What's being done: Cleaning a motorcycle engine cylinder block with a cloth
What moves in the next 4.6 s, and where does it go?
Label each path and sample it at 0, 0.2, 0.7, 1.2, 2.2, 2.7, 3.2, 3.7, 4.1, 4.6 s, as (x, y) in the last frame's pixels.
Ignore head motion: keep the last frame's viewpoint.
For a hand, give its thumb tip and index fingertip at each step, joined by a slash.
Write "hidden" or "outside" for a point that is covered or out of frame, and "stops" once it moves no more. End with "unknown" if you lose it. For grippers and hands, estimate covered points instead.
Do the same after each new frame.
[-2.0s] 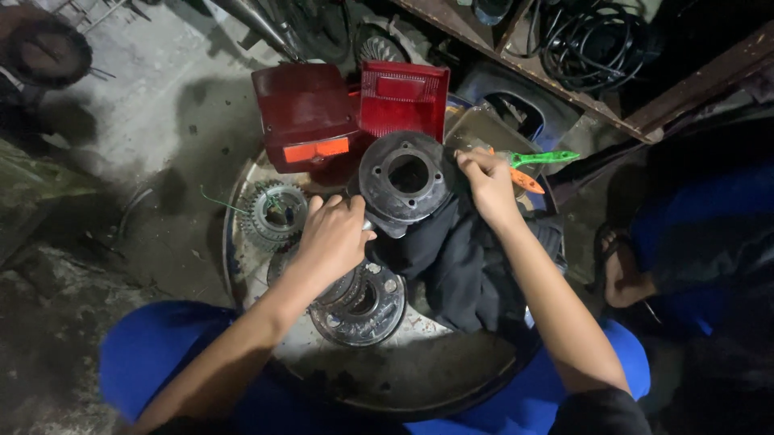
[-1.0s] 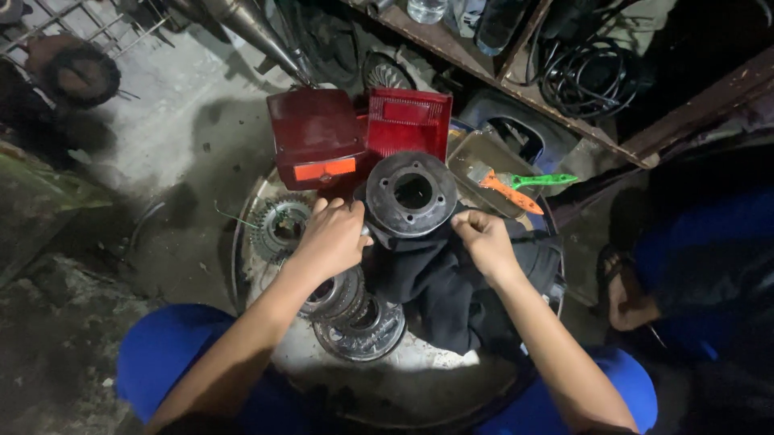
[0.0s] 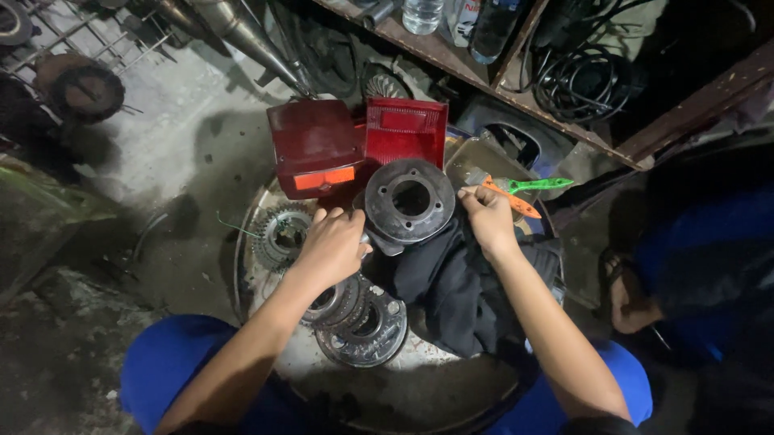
right hand: (458, 191)/(453, 197) (460, 193)/(454, 199) (455, 227)/(451, 232) (463, 204)/(458, 207) (465, 206)/(462, 211) (464, 219)/(457, 209) (454, 253)/(454, 210) (457, 235)/(453, 197) (442, 279)/(449, 224) (473, 209)/(460, 180)

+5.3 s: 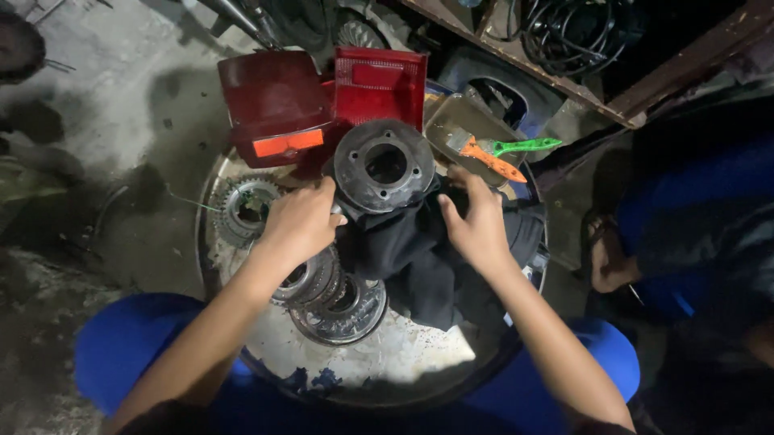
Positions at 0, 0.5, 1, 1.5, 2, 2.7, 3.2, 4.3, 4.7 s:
right hand: (441, 199)/(448, 173) (443, 193)/(450, 189) (486, 211)/(499, 215) (436, 214)/(440, 201) (425, 218)/(424, 208) (424, 203)/(440, 186) (424, 198)/(436, 191) (434, 191)/(440, 199) (416, 207)/(424, 210)

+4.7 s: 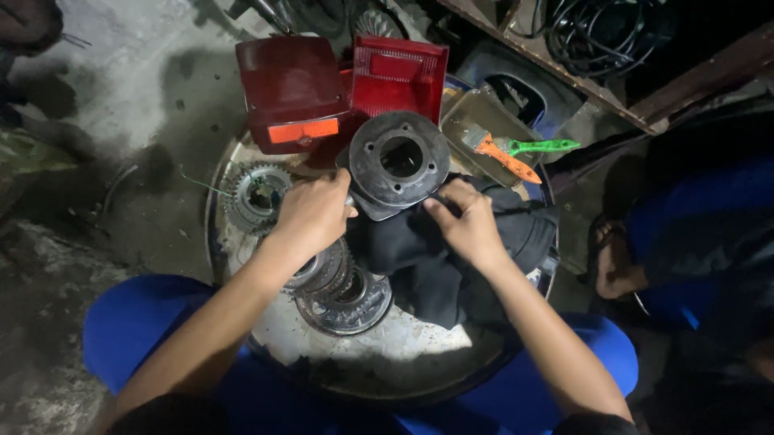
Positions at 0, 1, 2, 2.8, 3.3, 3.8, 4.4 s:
left hand: (348, 212)/(341, 185) (367, 228)/(349, 205) (390, 241)/(378, 225) (394, 245)/(377, 227) (396, 243)/(376, 223) (401, 240)/(377, 227) (396, 234)/(378, 240)
right hand: (428, 202)/(436, 206) (427, 205)/(438, 214) (410, 215)/(423, 223) (407, 217)/(424, 226) (417, 214)/(435, 222) (411, 218)/(431, 224) (414, 213)/(435, 218)

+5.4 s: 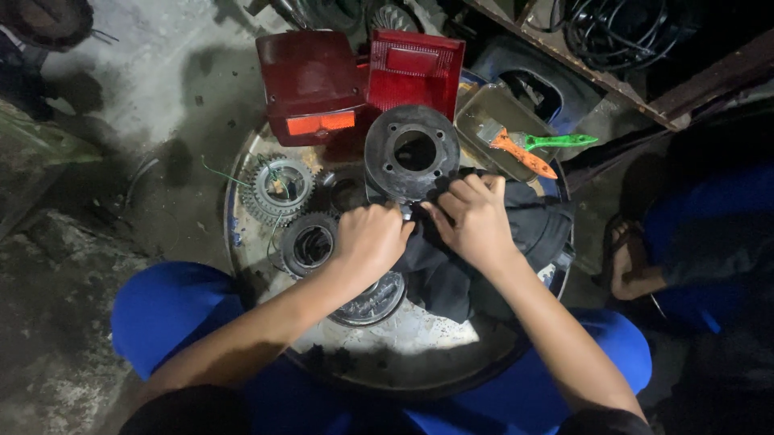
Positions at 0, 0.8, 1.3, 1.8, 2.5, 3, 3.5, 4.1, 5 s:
left hand: (410, 228)/(389, 223) (400, 228)/(379, 220) (393, 228)/(375, 213) (386, 222)/(369, 206) stops
right hand: (428, 206)/(447, 211) (446, 191)/(467, 193) (424, 204)/(445, 207) (442, 198)/(463, 200) (445, 195)/(466, 203) (422, 204)/(442, 210) (467, 203)/(483, 204) (476, 205)/(477, 206) (457, 219)/(465, 179)

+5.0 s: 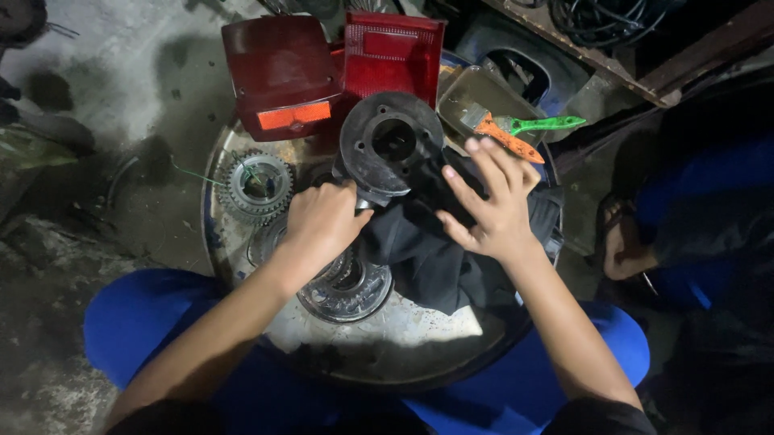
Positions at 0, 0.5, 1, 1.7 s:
right hand: (437, 213)/(443, 171) (427, 203)/(430, 187) (421, 180)/(421, 179) (429, 174)/(427, 181)

